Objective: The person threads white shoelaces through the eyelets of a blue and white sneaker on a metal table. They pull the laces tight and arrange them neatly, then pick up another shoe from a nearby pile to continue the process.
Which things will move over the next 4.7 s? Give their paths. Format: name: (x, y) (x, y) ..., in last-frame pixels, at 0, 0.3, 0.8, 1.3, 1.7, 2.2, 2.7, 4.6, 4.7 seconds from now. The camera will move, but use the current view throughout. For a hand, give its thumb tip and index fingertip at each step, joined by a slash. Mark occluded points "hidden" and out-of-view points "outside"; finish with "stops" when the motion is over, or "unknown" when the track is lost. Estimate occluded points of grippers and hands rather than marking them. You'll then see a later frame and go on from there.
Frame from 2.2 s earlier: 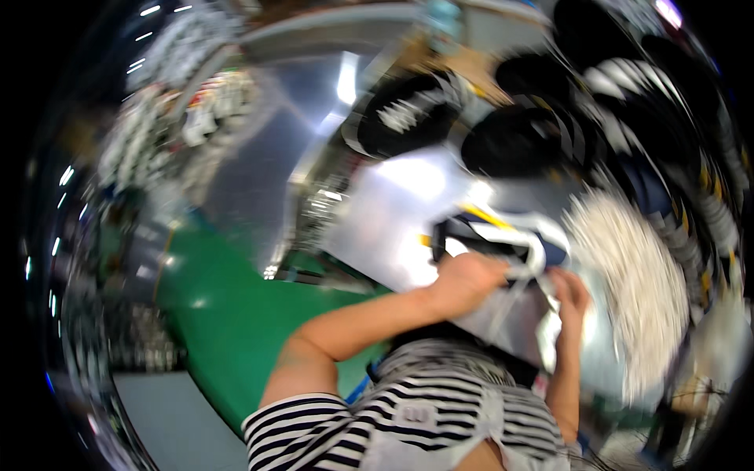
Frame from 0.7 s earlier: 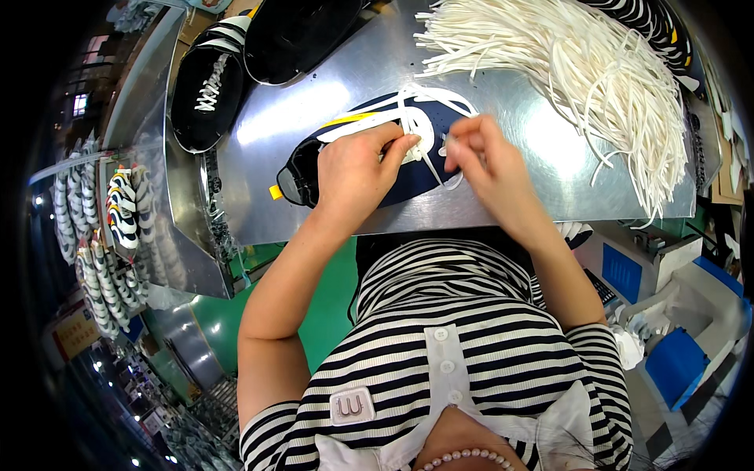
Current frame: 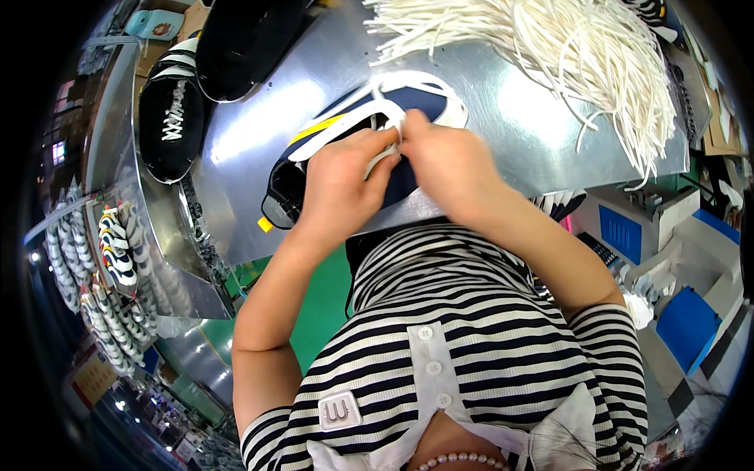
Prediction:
navy and white sneaker with yellow stripe: (363, 147) (328, 149) (308, 162) (316, 156) (361, 146) (338, 140) (343, 149) (372, 133) (370, 138)
white shoelace: (395, 108) (401, 139) (394, 183) (387, 174) (277, 162) (381, 143) (399, 139) hidden hidden
lacing hook with gray wrapped handle: hidden hidden (448, 107) (449, 98) (503, 94) (525, 114) (422, 109) hidden hidden
left hand: (392, 156)/(394, 136) (357, 183)/(369, 161) (370, 163)/(379, 166) (344, 143)/(346, 140) (155, 228)/(152, 231) (336, 124)/(332, 117) (356, 119)/(365, 138) (425, 91)/(421, 83) (422, 96)/(418, 89)
right hand: (410, 150)/(416, 139) (463, 148)/(464, 140) (403, 128)/(422, 95) (414, 110)/(430, 98) (475, 100)/(481, 92) (466, 112)/(467, 91) (391, 124)/(395, 96) (412, 89)/(394, 63) (410, 89)/(392, 63)

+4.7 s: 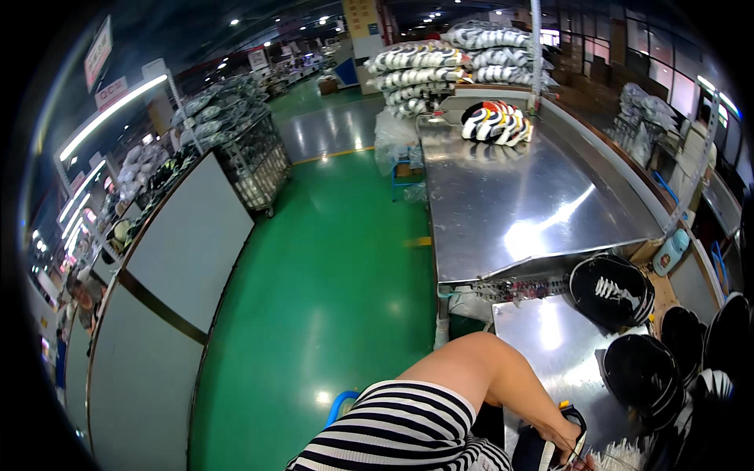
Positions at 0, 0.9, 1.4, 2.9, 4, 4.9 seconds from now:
lacing hook with gray wrapped handle: hidden outside outside outside (528, 468) (531, 469)
left hand: (563, 470)/(566, 467) (545, 453)/(559, 446) (540, 461)/(547, 461) (540, 459)/(548, 443) (525, 459)/(542, 454) (519, 464)/(537, 466)
right hand: (572, 469)/(588, 459) outside outside (532, 470)/(538, 469) (527, 469)/outside (535, 467)/(538, 468)

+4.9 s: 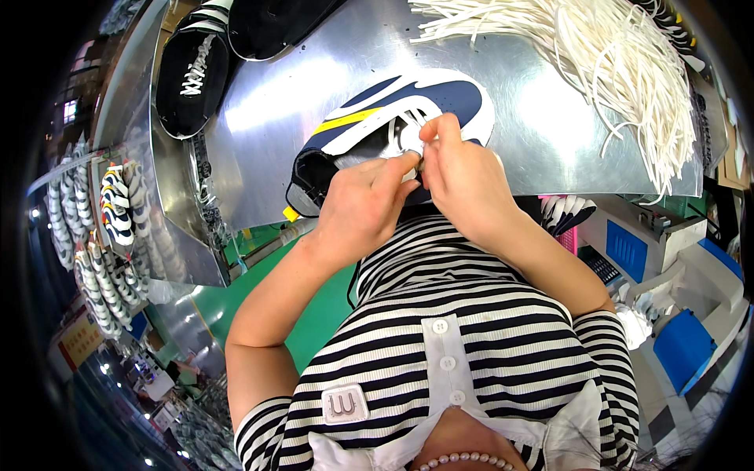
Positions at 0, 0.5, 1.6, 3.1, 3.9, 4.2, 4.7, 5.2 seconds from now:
navy and white sneaker with yellow stripe: (392, 141) (395, 151) (374, 147) (388, 152) (375, 139) (411, 148) (419, 140) (403, 104)
white shoelace: (412, 125) (422, 186) (425, 156) (425, 161) (431, 152) (434, 149) (440, 128) (438, 123)
lacing hook with gray wrapped handle: (425, 161) (423, 162) (433, 117) (429, 145) hidden hidden (500, 100) (458, 244)
left hand: (412, 186)/(416, 158) (404, 200)/(405, 192) (391, 141)/(374, 129) (403, 153)/(381, 133) (403, 159)/(397, 135) (401, 148)/(390, 119) (399, 141)/(379, 107) (420, 143)/(408, 119)
right hand: (425, 151)/(432, 141) (422, 171)/(413, 155) (415, 126)/(416, 108) (428, 145)/(435, 136) (422, 141)/(430, 137) (471, 128)/(471, 124) (483, 109)/(485, 98) (465, 240)/(460, 231)

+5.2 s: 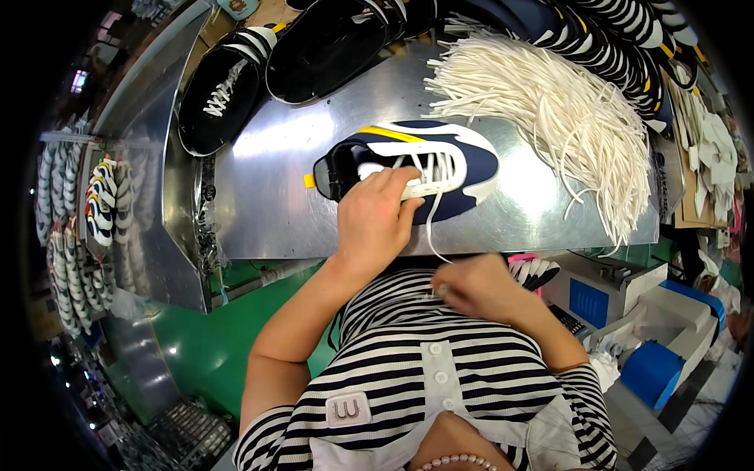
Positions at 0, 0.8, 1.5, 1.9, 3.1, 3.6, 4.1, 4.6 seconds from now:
navy and white sneaker with yellow stripe: (409, 170) (408, 183) (405, 181) (405, 181) (390, 199) (396, 193) (390, 210) (381, 212)
white shoelace: (432, 188) (437, 191) (438, 178) (443, 179) (412, 232) (436, 207) (434, 204) (411, 217)
lacing hook with gray wrapped handle: (441, 291) (463, 236) (465, 190) (459, 218) hidden hidden (556, 76) (435, 186)
left hand: (418, 204)/(412, 183) (416, 213)/(420, 183) (430, 202)/(414, 189) (432, 209)/(417, 197) (401, 231)/(400, 228) (412, 231)/(408, 223) (405, 243)/(409, 200) (399, 204)/(368, 163)
right hand: (447, 288)/(444, 279) (444, 244)/(444, 236) (451, 185)/(458, 174) (457, 219)/(462, 217) (428, 217)/(425, 206) (554, 101)/(542, 93) (538, 73)/(530, 69) (411, 196)/(409, 189)

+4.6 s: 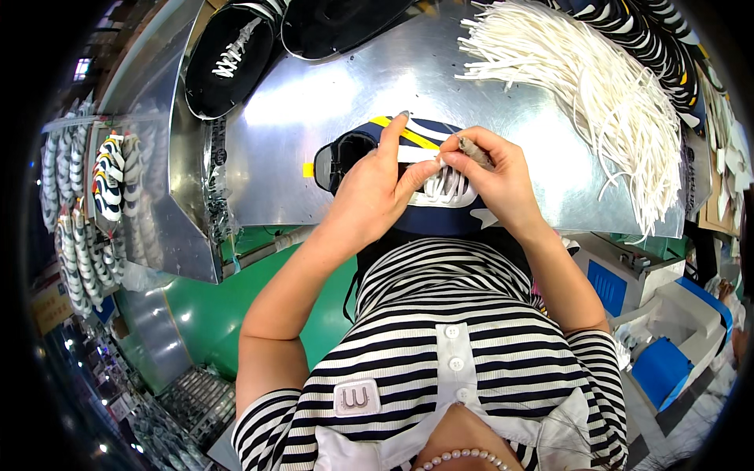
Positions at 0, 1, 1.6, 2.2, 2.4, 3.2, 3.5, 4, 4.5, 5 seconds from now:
navy and white sneaker with yellow stripe: (412, 174) (417, 170) (419, 165) (425, 169) (432, 166) (435, 156) (437, 156) (437, 153) (433, 147) (442, 174)
white shoelace: (445, 183) (434, 186) (451, 171) (440, 173) (447, 172) (459, 157) (461, 149) (462, 147) (455, 142) (476, 176)
lacing hook with gray wrapped handle: (474, 151) hidden (492, 144) (451, 177) (472, 191) (490, 183) (478, 185) (475, 175) (460, 183) hidden
left hand: (434, 167)/(399, 121) (424, 179)/(419, 145) (431, 175)/(419, 127) (439, 172)/(428, 135) (436, 147)/(424, 125) (428, 193)/(424, 166) (434, 194)/(430, 171) (445, 182)/(433, 164) (445, 191)/(445, 170) (447, 212)/(446, 196)
right hand: (447, 159)/(445, 152) (440, 170)/(446, 164) (474, 142)/(474, 132) (460, 175)/(449, 161) (452, 196)/(448, 185) (461, 184)/(460, 184) (453, 184)/(458, 181) (469, 179)/(476, 168) (462, 183)/(470, 188) (496, 145)/(498, 140)

